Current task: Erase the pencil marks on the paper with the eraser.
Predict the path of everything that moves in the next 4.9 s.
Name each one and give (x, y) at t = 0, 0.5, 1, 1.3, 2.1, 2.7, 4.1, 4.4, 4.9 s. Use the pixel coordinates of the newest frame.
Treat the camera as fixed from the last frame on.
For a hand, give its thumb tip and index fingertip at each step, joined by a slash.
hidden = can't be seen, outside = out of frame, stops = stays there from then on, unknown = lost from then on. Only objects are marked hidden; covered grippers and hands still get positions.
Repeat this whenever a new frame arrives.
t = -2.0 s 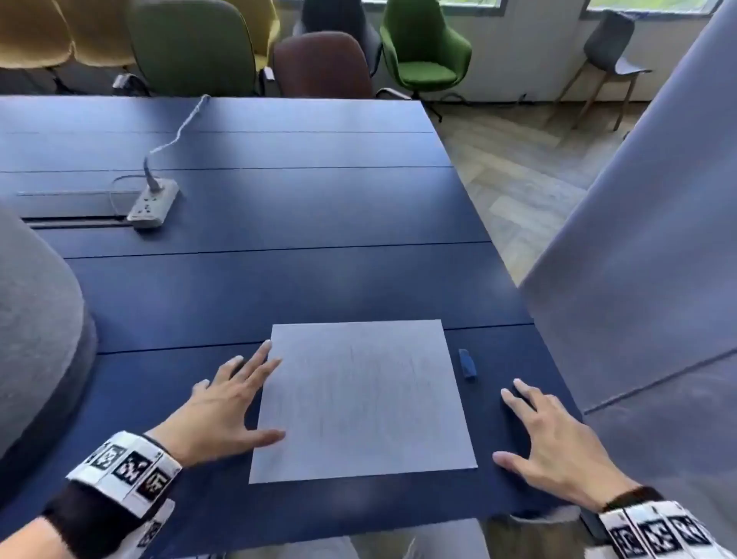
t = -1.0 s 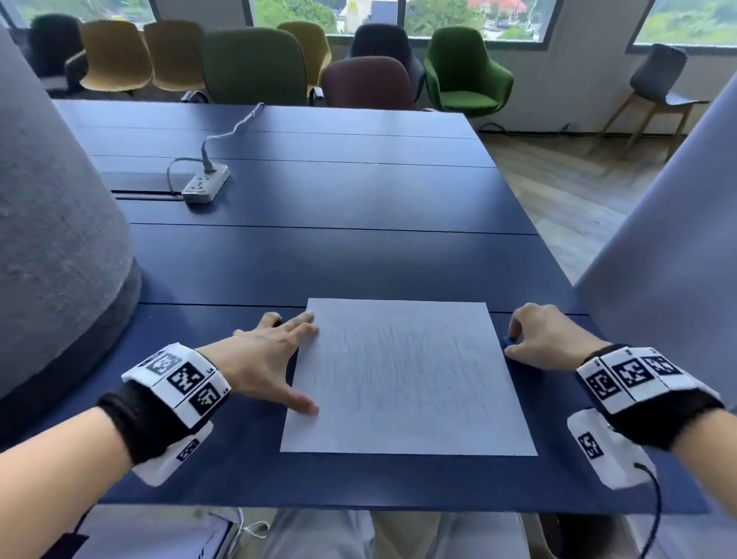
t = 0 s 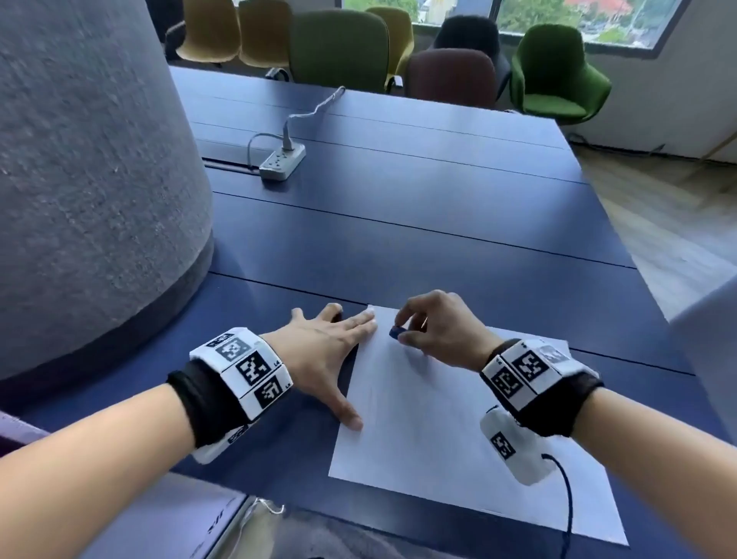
small blue eraser: (397, 333) (393, 329) (383, 346) (380, 348) (377, 363) (385, 357) (390, 346) (395, 339) (379, 354)
right hand: (399, 335)/(399, 331) (397, 332)/(393, 326) (386, 345)/(382, 341) (384, 349)/(380, 345) (382, 364)/(379, 360) (390, 358)/(384, 355) (394, 348)/(393, 344) (396, 341)/(397, 337) (382, 355)/(381, 351)

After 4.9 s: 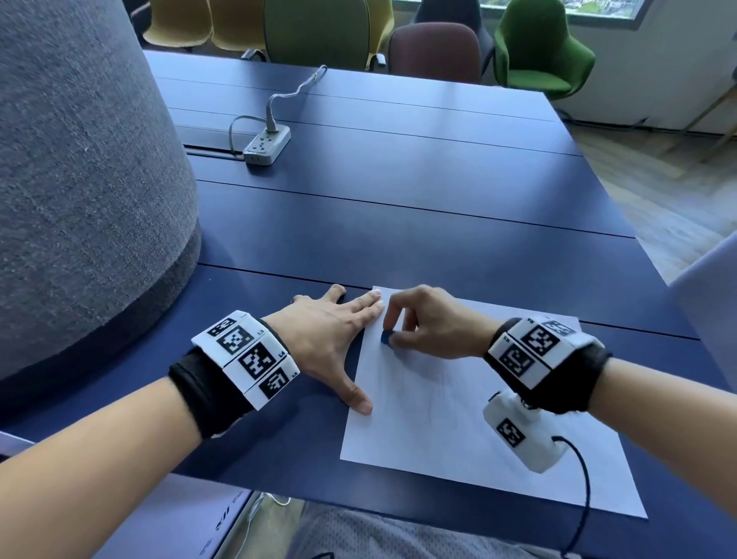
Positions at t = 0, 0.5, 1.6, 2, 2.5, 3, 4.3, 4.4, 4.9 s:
small blue eraser: (387, 337) (378, 377) (378, 423) (384, 397) (387, 419) (391, 333) (405, 344) (414, 316) (406, 353)
left hand: (367, 414)/(385, 301) (358, 423)/(380, 302) stops
right hand: (390, 338)/(389, 334) (383, 375)/(378, 372) (384, 422)/(374, 419) (389, 396)/(382, 391) (392, 418)/(385, 415) (395, 336)/(390, 333) (412, 344)/(407, 341) (415, 316)/(416, 313) (409, 352)/(406, 350)

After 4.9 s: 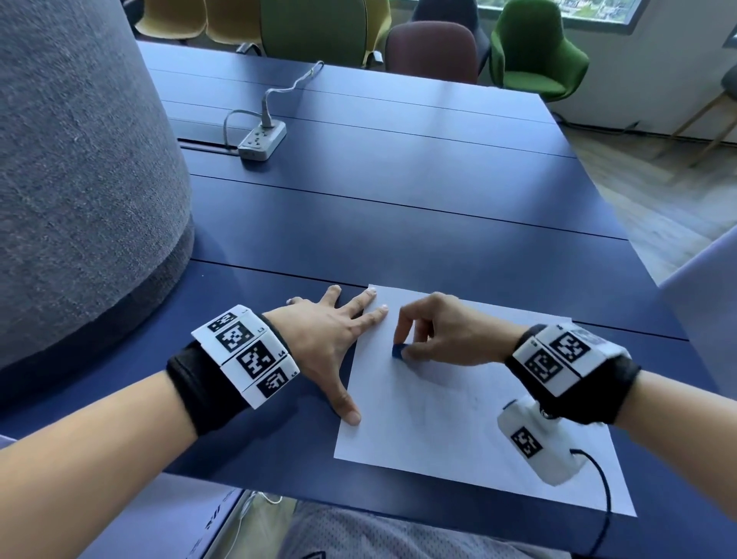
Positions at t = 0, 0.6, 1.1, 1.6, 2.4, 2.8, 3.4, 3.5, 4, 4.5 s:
small blue eraser: (398, 350) (410, 341) (398, 342) (382, 371) (389, 326) (384, 354) (383, 404) (383, 371) (397, 416) (385, 356)
right hand: (402, 350)/(399, 348) (415, 342)/(410, 339) (401, 346)/(398, 343) (389, 372)/(382, 369) (393, 332)/(390, 328) (390, 357)/(385, 353) (388, 403)/(379, 399) (388, 374)/(381, 370) (401, 413)/(388, 410) (391, 359)/(384, 356)

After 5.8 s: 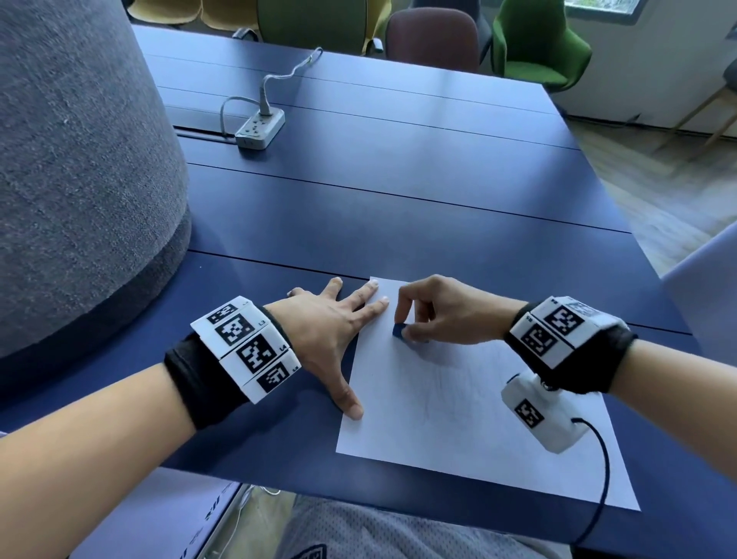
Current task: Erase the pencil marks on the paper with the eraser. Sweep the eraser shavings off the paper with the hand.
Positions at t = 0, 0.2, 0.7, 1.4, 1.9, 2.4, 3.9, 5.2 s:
small blue eraser: (400, 330) (408, 312) (407, 303) (399, 362) (394, 358) (397, 412) (535, 476) (532, 474)
left hand: (355, 418)/(384, 298) (355, 418)/(384, 298) (355, 417)/(386, 299) (355, 419)/(386, 298) (355, 420)/(386, 299) (355, 421)/(385, 300) (420, 430)/(365, 375) (458, 406)/(441, 338)
right hand: (403, 331)/(402, 325) (410, 315)/(411, 310) (408, 303)/(409, 298) (403, 364)/(398, 360) (399, 360)/(394, 355) (402, 410)/(392, 405) (524, 490)/(524, 479) (507, 484)/(527, 485)

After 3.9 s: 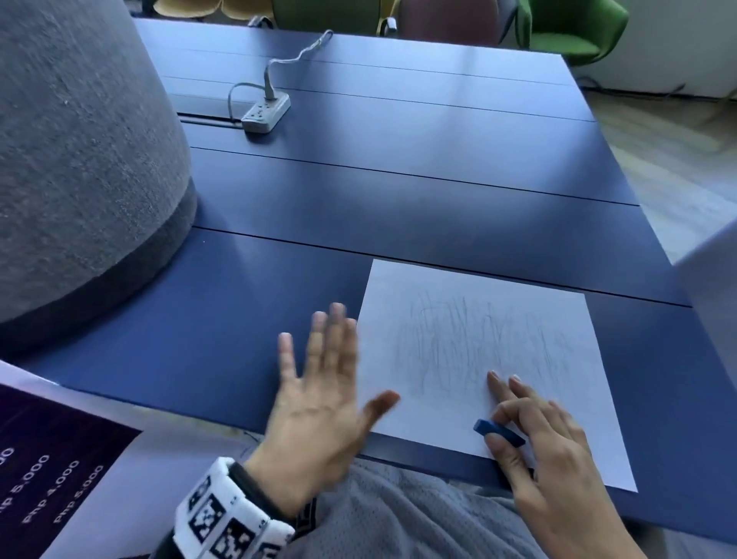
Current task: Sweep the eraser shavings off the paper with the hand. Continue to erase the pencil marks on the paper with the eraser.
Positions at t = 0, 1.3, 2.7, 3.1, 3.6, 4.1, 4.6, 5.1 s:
small blue eraser: (497, 432) (497, 431) (451, 266) (407, 284) (406, 285) (412, 297) (415, 286) (414, 290)
left hand: (394, 389)/(351, 342) (432, 369)/(424, 308) (393, 352)/(402, 270) (380, 364)/(401, 268) stops
right hand: (486, 444)/(487, 435) (474, 441)/(490, 440) (460, 282)/(452, 271) (411, 286)/(402, 283) (411, 286)/(411, 285) (412, 297)/(413, 295) (416, 287)/(418, 283) (413, 291)/(417, 288)

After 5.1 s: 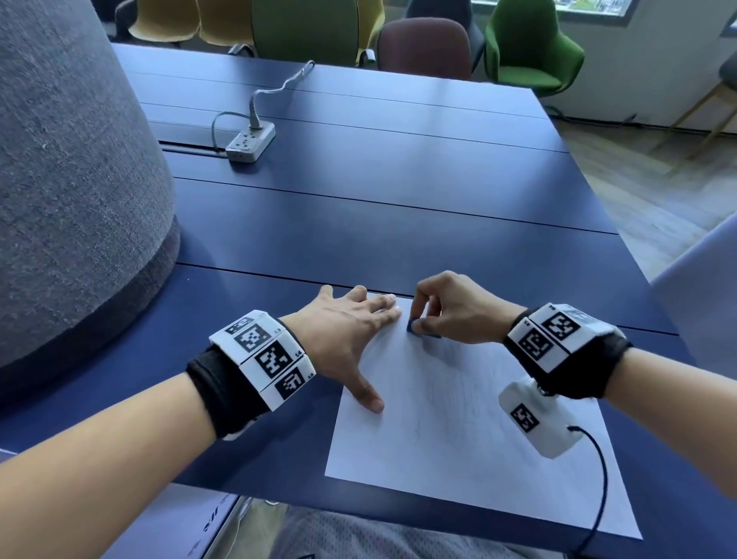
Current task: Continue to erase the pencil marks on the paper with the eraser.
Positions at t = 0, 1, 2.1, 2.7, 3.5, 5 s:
small blue eraser: (413, 327) (399, 355) (391, 384) (395, 400) (404, 428) (405, 317)
left hand: (383, 409)/(401, 306) (374, 424)/(401, 308) stops
right hand: (413, 328)/(417, 326) (399, 357)/(404, 353) (395, 387)/(395, 384) (400, 405)/(396, 403) (406, 426)/(401, 425) (403, 319)/(407, 315)

